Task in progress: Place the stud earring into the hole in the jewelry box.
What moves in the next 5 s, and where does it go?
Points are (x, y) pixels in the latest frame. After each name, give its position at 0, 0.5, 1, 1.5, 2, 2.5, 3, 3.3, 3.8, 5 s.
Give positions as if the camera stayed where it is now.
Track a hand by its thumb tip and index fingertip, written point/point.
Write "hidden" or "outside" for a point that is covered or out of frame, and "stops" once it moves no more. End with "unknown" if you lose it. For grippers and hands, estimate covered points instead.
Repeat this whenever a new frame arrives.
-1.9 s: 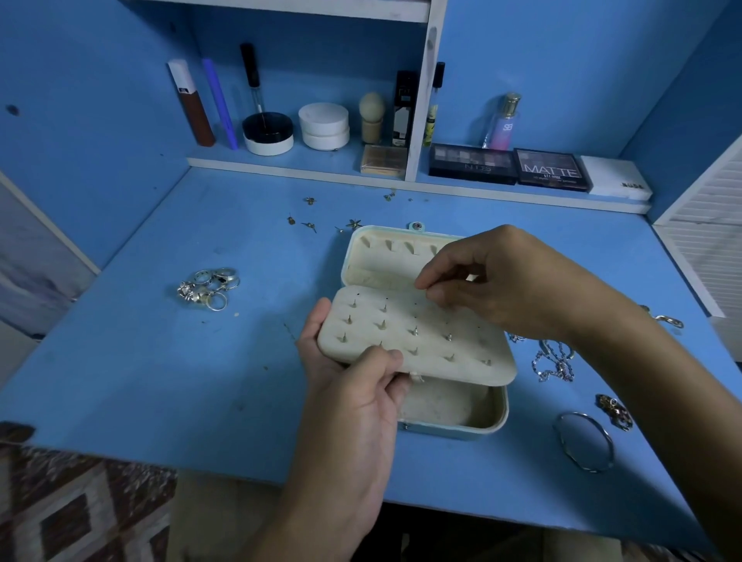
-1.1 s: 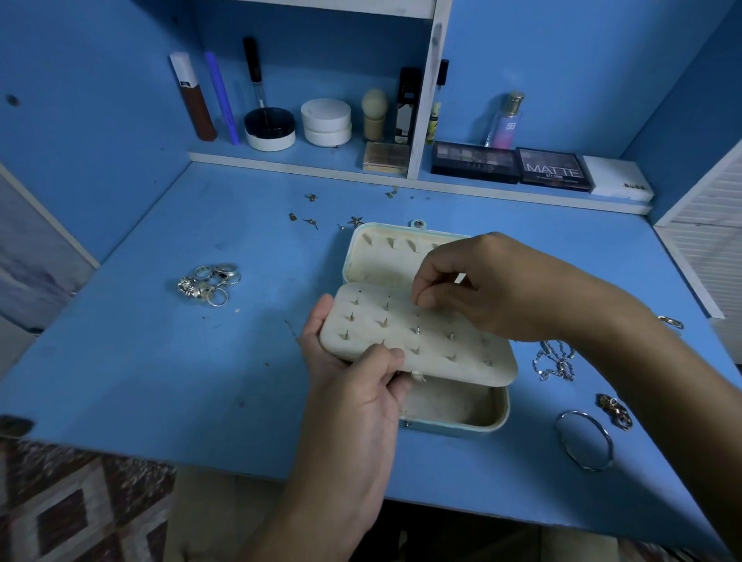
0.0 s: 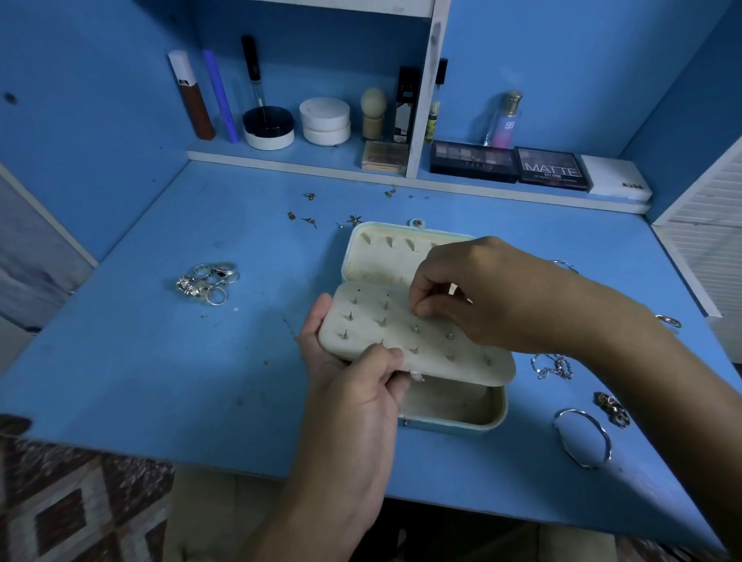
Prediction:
cream jewelry box earring panel: (415, 334) (416, 334) (416, 329) (421, 270) (429, 241) (421, 258) (419, 263) (419, 264) (420, 264) (420, 257)
starfish stud earring: (354, 219) (354, 219) (354, 219) (354, 219) (354, 219) (354, 219) (354, 219) (354, 219) (354, 219) (435, 182)
left hand: (395, 348)/(347, 279) (410, 351)/(349, 279) (402, 342)/(352, 277) (398, 275)/(347, 218) (384, 239)/(380, 213) (369, 217)/(365, 209) (365, 232)/(361, 214) (364, 233)/(361, 214) (364, 233)/(362, 212) (361, 225)/(364, 205)
right hand: (422, 303)/(412, 314) (418, 306)/(417, 314) (421, 301)/(418, 308) (486, 249)/(476, 261) (479, 190)/(471, 204) (456, 213)/(447, 226) (453, 225)/(445, 231) (453, 221)/(445, 230) (383, 200)/(374, 199) (433, 187)/(437, 188)

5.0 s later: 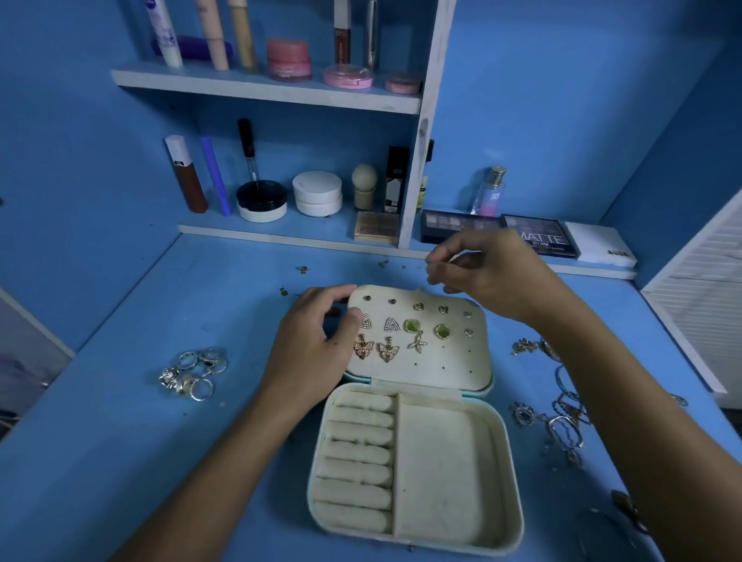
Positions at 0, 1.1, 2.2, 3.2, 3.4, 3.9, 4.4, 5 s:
starfish stud earring: (429, 265) (469, 342) (453, 353) (450, 351) (449, 350) (444, 346) (455, 354) (462, 372)
left hand: (355, 306)/(358, 285) (350, 303)/(356, 282) (352, 303)/(359, 281) (349, 302)/(355, 281) (351, 304)/(357, 282) (350, 305)/(358, 283) (352, 299)/(362, 280) (343, 322)/(351, 305)
right hand: (427, 268)/(431, 270) (458, 356)/(466, 341) (448, 358)/(448, 343) (470, 355)/(467, 350) (454, 355)/(460, 336) (438, 345)/(457, 346) (464, 372)/(471, 368) (470, 394)/(488, 371)

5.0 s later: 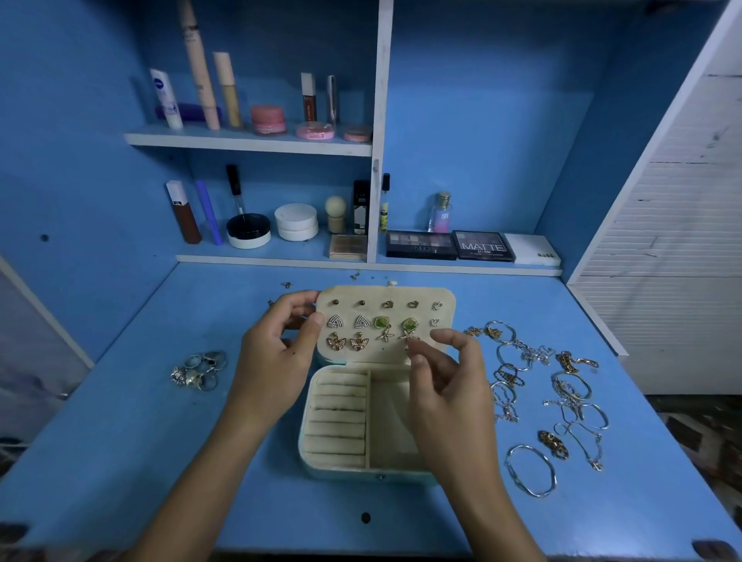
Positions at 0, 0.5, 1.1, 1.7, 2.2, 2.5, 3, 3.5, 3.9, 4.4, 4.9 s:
cream jewelry box earring panel: (384, 326) (385, 349) (376, 388) (382, 392) stops
starfish stud earring: (407, 337) (412, 355) hidden hidden hidden hidden hidden hidden hidden hidden hidden
tiny metal earring back: (354, 277) (354, 277) (354, 277) (354, 277) hidden hidden hidden (361, 284) (383, 276) (415, 362) (413, 374)
left hand: (320, 313)/(325, 299) (314, 351)/(322, 348) (292, 401)/(315, 395) (340, 277)/(348, 277) (354, 279)/(356, 272) (354, 279)/(353, 272) (355, 278)/(358, 274) (361, 282)/(360, 282) (382, 271)/(379, 274) (410, 354)/(411, 360) (413, 366)/(413, 372)
right hand: (417, 358)/(426, 337) (457, 342)/(458, 332) (427, 377)/(434, 360) (416, 388)/(436, 361) stops

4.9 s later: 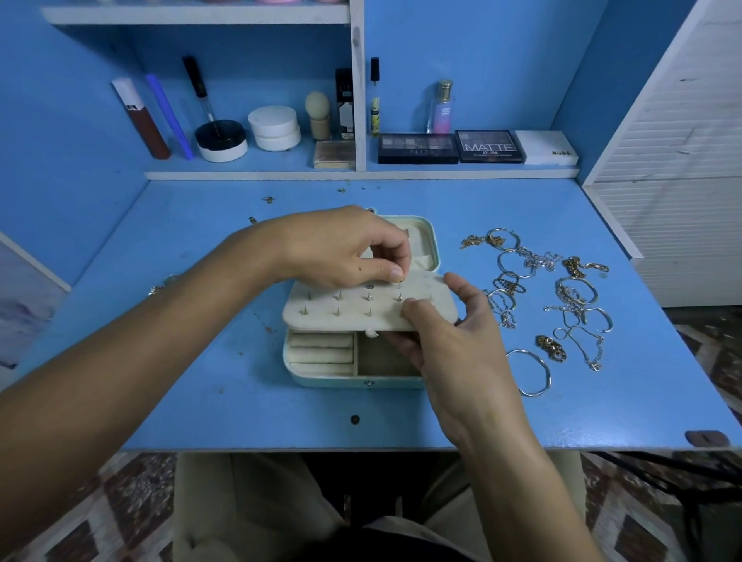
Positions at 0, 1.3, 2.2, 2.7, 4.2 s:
cream jewelry box earring panel: (370, 301) (370, 301) (361, 278) (366, 233) (372, 244)
left hand: (403, 273)/(403, 279) (400, 278)/(398, 285) (290, 279)/(293, 280) (287, 193)/(294, 202) (306, 227)/(313, 218)
right hand: (405, 298)/(429, 266) (404, 297)/(431, 266) (422, 253)/(426, 256) (466, 180)/(435, 233) (421, 200)/(409, 210)

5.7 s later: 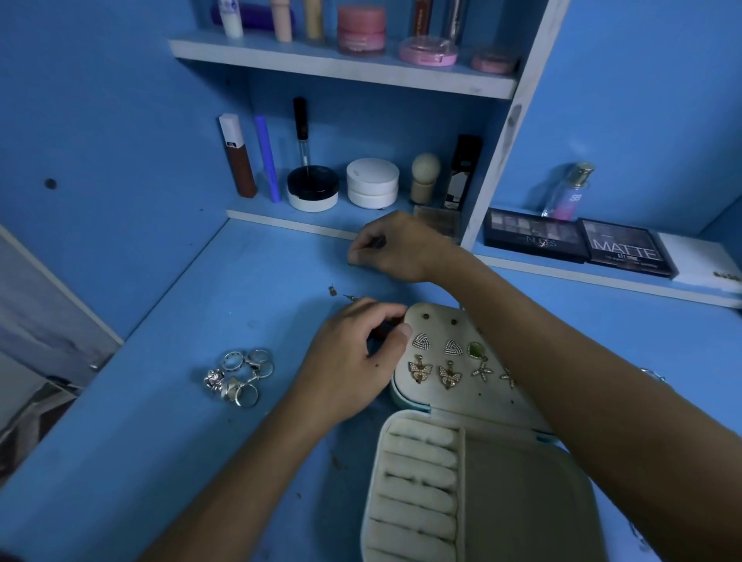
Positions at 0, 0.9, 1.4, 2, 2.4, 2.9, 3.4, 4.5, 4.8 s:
cream jewelry box earring panel: (473, 369) (478, 366) (482, 357) (485, 358) (485, 358) (486, 359) (487, 359) (483, 357) (497, 363)
small stud earring: (351, 260) (437, 258) (622, 360) (600, 403) (590, 409) (588, 408) (588, 407) (596, 412) (627, 438)
left hand: (407, 327)/(412, 319) (404, 325)/(414, 315) (410, 326)/(422, 292) (413, 331)/(424, 292) (411, 332)/(425, 292) (413, 333)/(424, 292) (413, 333)/(425, 290) (410, 331)/(424, 293) (415, 329)/(434, 298)
right hand: (352, 258)/(353, 262) (432, 256)/(438, 258) (581, 346)/(606, 347) (575, 391)/(579, 394) (561, 398)/(585, 394) (560, 394)/(594, 369) (559, 387)/(599, 365) (589, 397)/(592, 375) (594, 435)/(618, 419)

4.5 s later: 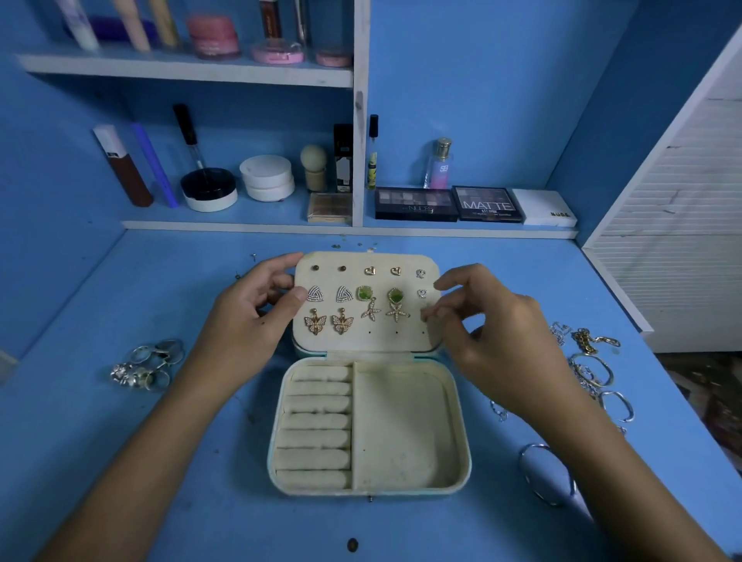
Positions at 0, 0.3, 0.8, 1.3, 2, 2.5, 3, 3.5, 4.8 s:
cream jewelry box earring panel: (368, 304) (370, 301) (370, 301) (374, 329) (370, 394) stops
tiny metal earring back: (336, 246) (336, 246) (336, 246) (336, 246) (336, 246) (336, 246) (336, 245) (341, 245) (435, 361)
left hand: (303, 293)/(308, 258) (301, 288)/(306, 255) (298, 292)/(304, 259) (294, 334)/(291, 320) (259, 417)/(282, 408) (307, 258)/(320, 254) (333, 245)/(336, 239) (340, 246)/(342, 243) (431, 359)/(438, 357)
right hand: (442, 313)/(439, 294) (440, 336)/(446, 316) (432, 344)/(441, 317) (463, 343)/(483, 315) (446, 396)/(449, 361) (447, 404)/(448, 367) stops

